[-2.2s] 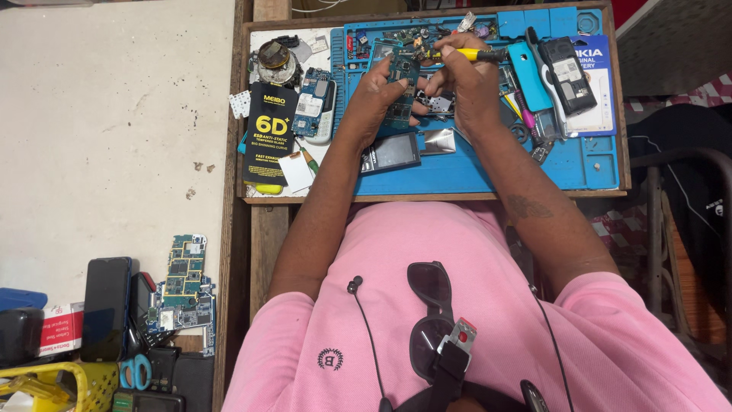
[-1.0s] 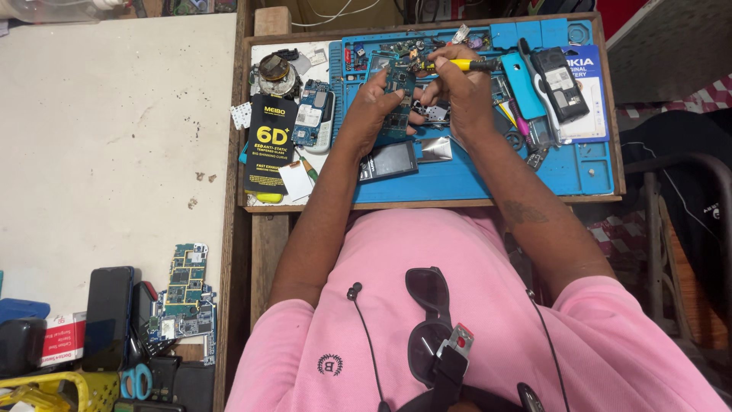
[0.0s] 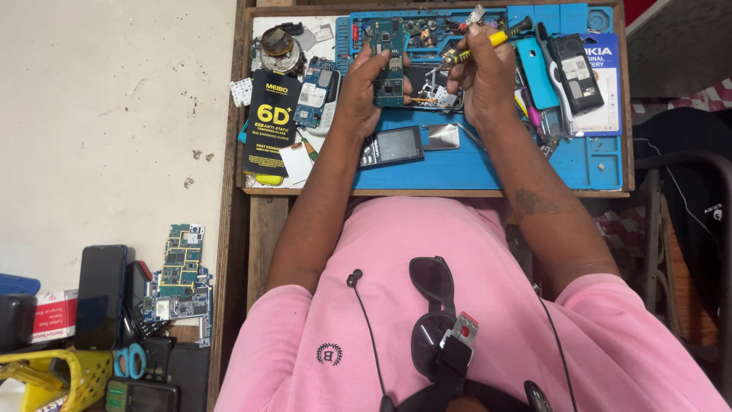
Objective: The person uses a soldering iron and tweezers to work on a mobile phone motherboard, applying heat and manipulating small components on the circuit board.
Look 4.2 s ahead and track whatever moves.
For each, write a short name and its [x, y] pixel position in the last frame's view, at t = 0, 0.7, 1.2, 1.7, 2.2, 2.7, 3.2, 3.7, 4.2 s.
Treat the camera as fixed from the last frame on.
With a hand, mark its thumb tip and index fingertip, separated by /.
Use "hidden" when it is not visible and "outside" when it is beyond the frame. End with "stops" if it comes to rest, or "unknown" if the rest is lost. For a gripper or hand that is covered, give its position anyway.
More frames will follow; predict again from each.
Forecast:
yellow-handled soldering iron: [486, 42] [473, 49] [479, 48] [465, 59] [447, 80] [421, 102] stops
teal circuit board with white keypad film: [388, 62] [370, 56] [396, 60] [398, 45] [399, 36] [399, 34] [400, 33] [393, 33] [388, 30]
left hand: [384, 52]/[394, 45] [348, 37]/[387, 24] [385, 51]/[388, 44] [398, 68]/[376, 19] [398, 64]/[381, 15] [397, 67]/[387, 17] [397, 67]/[387, 18] [396, 61]/[383, 16] [390, 58]/[371, 17]
right hand: [478, 28]/[468, 43] [462, 37]/[447, 48] [466, 38]/[451, 40] [442, 56]/[442, 46] [426, 73]/[425, 62] [405, 93]/[404, 74] [405, 93]/[404, 72] [406, 93]/[405, 74] [410, 89]/[409, 71]

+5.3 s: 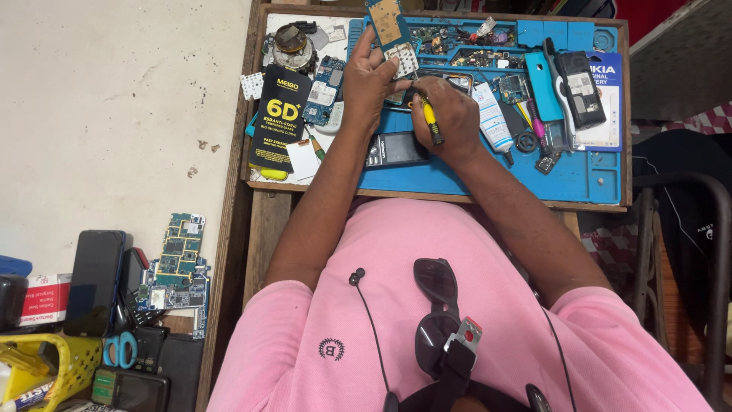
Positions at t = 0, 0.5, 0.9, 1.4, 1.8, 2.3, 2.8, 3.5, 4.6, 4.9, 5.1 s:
yellow-handled soldering iron: [428, 111] [420, 116] [417, 117] [424, 112] [439, 100] [476, 75] [460, 79] [461, 77] [476, 61] stops
teal circuit board with white keypad film: [392, 37] [393, 36] [393, 35] [398, 38] [390, 51] [420, 45] [422, 54] [447, 63] [470, 64] [466, 65] [453, 64]
left hand: [396, 62]/[376, 24] [397, 61]/[378, 23] [395, 60]/[377, 22] [396, 59]/[379, 25] [385, 48]/[390, 27] [376, 37]/[414, 32] [386, 45]/[417, 47] [403, 55]/[420, 50] [409, 58]/[428, 57] [410, 61]/[426, 56] [402, 57]/[417, 55]
right hand: [418, 98]/[417, 83] [411, 106]/[409, 90] [406, 107]/[406, 93] [413, 101]/[411, 87] [425, 88]/[428, 74] [458, 65]/[451, 57] [439, 72]/[431, 62] [440, 70]/[434, 61] [455, 58]/[455, 54] [457, 59]/[454, 54] [462, 60]/[457, 55]

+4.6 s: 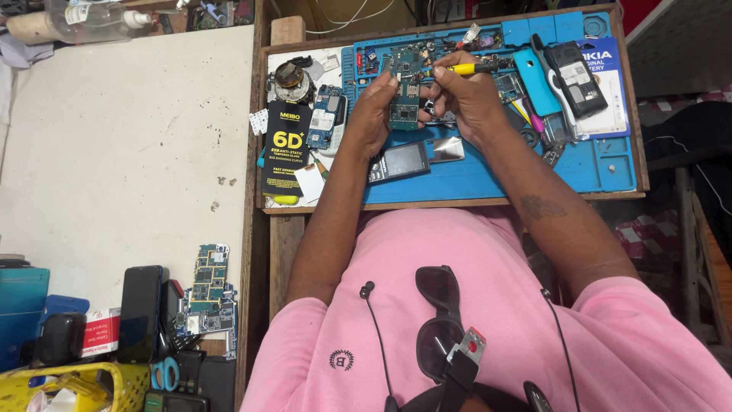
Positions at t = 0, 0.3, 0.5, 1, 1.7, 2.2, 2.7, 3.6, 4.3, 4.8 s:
yellow-handled soldering iron: [460, 70] [460, 69] [461, 68] [458, 68] [450, 75] [468, 67] [473, 67] [475, 71] [486, 67] [483, 93]
teal circuit board with white keypad film: [405, 87] [404, 88] [397, 88] [393, 88] [381, 100] [320, 92] [364, 92] [379, 91] stops
blue circuit board with silver shields: [325, 118] [325, 118] [325, 118] [325, 118] [325, 118] [325, 118] [325, 118] [331, 108] [397, 107] [416, 105]
left hand: [395, 77]/[414, 73] [396, 79]/[412, 72] [389, 77]/[404, 72] [387, 77]/[402, 68] [404, 92]/[409, 67] [346, 66]/[357, 57] [385, 87]/[374, 84] [344, 120]/[312, 97] [384, 82]/[397, 89] [414, 106]/[414, 77]
right hand: [438, 70]/[438, 66] [440, 70]/[438, 66] [446, 71]/[441, 67] [453, 68]/[441, 62] [443, 73]/[433, 72] [467, 60]/[458, 60] [471, 59]/[462, 60] [466, 65]/[456, 67] [479, 58]/[467, 59] [492, 86]/[479, 80]

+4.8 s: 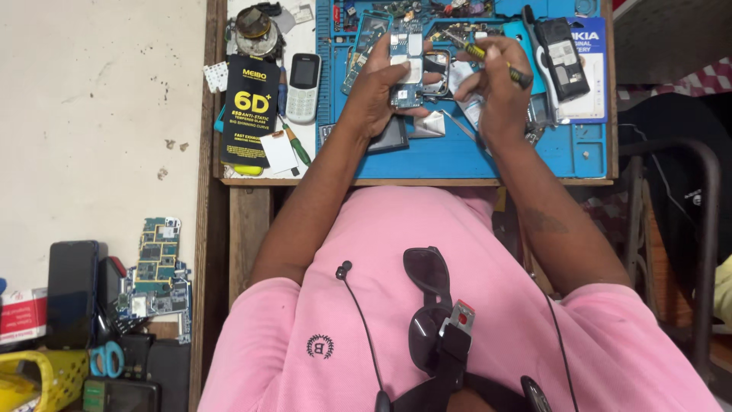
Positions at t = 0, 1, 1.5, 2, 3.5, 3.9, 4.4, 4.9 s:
yellow-handled soldering iron: [484, 57] [442, 127] [432, 134] [446, 130] [459, 114] [465, 116] [446, 133] [456, 121]
blue circuit board with silver shields: [407, 65] [396, 61] [397, 67] [380, 64] [405, 69] [406, 79] [412, 88] [420, 88]
left hand: [408, 65]/[408, 32] [397, 56]/[395, 19] [393, 52]/[394, 22] [366, 29]/[386, 38] [404, 93]/[415, 54] [396, 67]/[417, 57] [391, 65]/[417, 59] [401, 75]/[427, 76]
right hand: [496, 50]/[481, 43] [429, 127]/[429, 108] [422, 137]/[421, 120] [434, 132]/[438, 112] [448, 116]/[451, 96] [450, 112]/[452, 91] [436, 131]/[436, 108] [443, 122]/[443, 96]

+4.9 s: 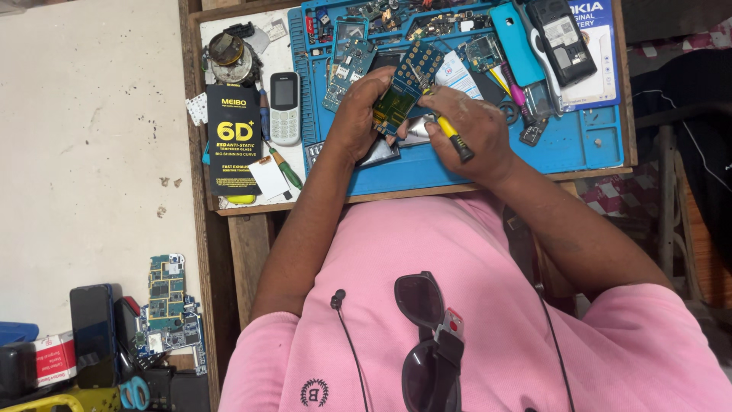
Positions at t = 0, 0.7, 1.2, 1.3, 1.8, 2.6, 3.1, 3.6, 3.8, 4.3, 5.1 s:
yellow-handled soldering iron: [444, 125] [460, 113] [466, 116] [466, 116] [473, 118] [491, 99] [508, 89] [469, 114] [450, 134] [460, 117] [476, 100]
blue circuit board with silver shields: [406, 88] [411, 87] [411, 85] [412, 83] [411, 80] [409, 64] [402, 73] [375, 81] [388, 90] stops
left hand: [382, 79]/[412, 76] [391, 76]/[418, 77] [391, 73]/[418, 75] [391, 71]/[420, 75] [393, 73]/[415, 68] [398, 83]/[382, 69] [389, 67]/[365, 48] [355, 48]/[377, 51] [378, 64]/[390, 44] [393, 113]/[395, 25] [392, 99]/[386, 30]
right hand: [430, 126]/[426, 100] [446, 111]/[443, 86] [451, 113]/[447, 93] [455, 112]/[452, 92] [459, 113]/[456, 100] [476, 94]/[473, 79] [494, 84]/[487, 71] [456, 111]/[450, 96] [439, 134]/[433, 119] [447, 120]/[438, 106] [465, 106]/[451, 89]

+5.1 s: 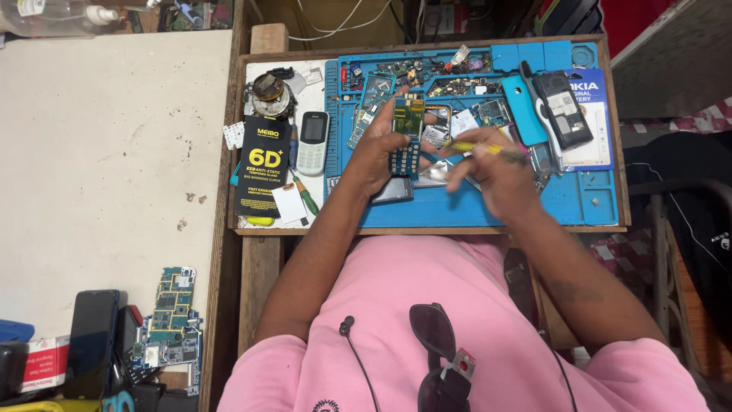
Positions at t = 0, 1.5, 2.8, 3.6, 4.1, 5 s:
yellow-handled soldering iron: [480, 148] [467, 161] [496, 123] [453, 117] stops
blue circuit board with silver shields: [407, 135] [387, 133] [390, 108] [390, 111] [389, 116] [393, 121]
black and white toothbrush: [540, 109] [540, 109] [540, 109] [543, 108] [529, 107] [422, 146]
left hand: [406, 142]/[404, 87] [384, 120]/[387, 108] [403, 116]/[395, 101] [395, 120]/[390, 96] [388, 119]/[389, 93] [362, 105]/[408, 106]
right hand: [470, 152]/[459, 137] [448, 163]/[452, 152] [482, 129]/[484, 108] [541, 117]/[555, 109] [533, 123]/[544, 118] [448, 155]/[452, 148]

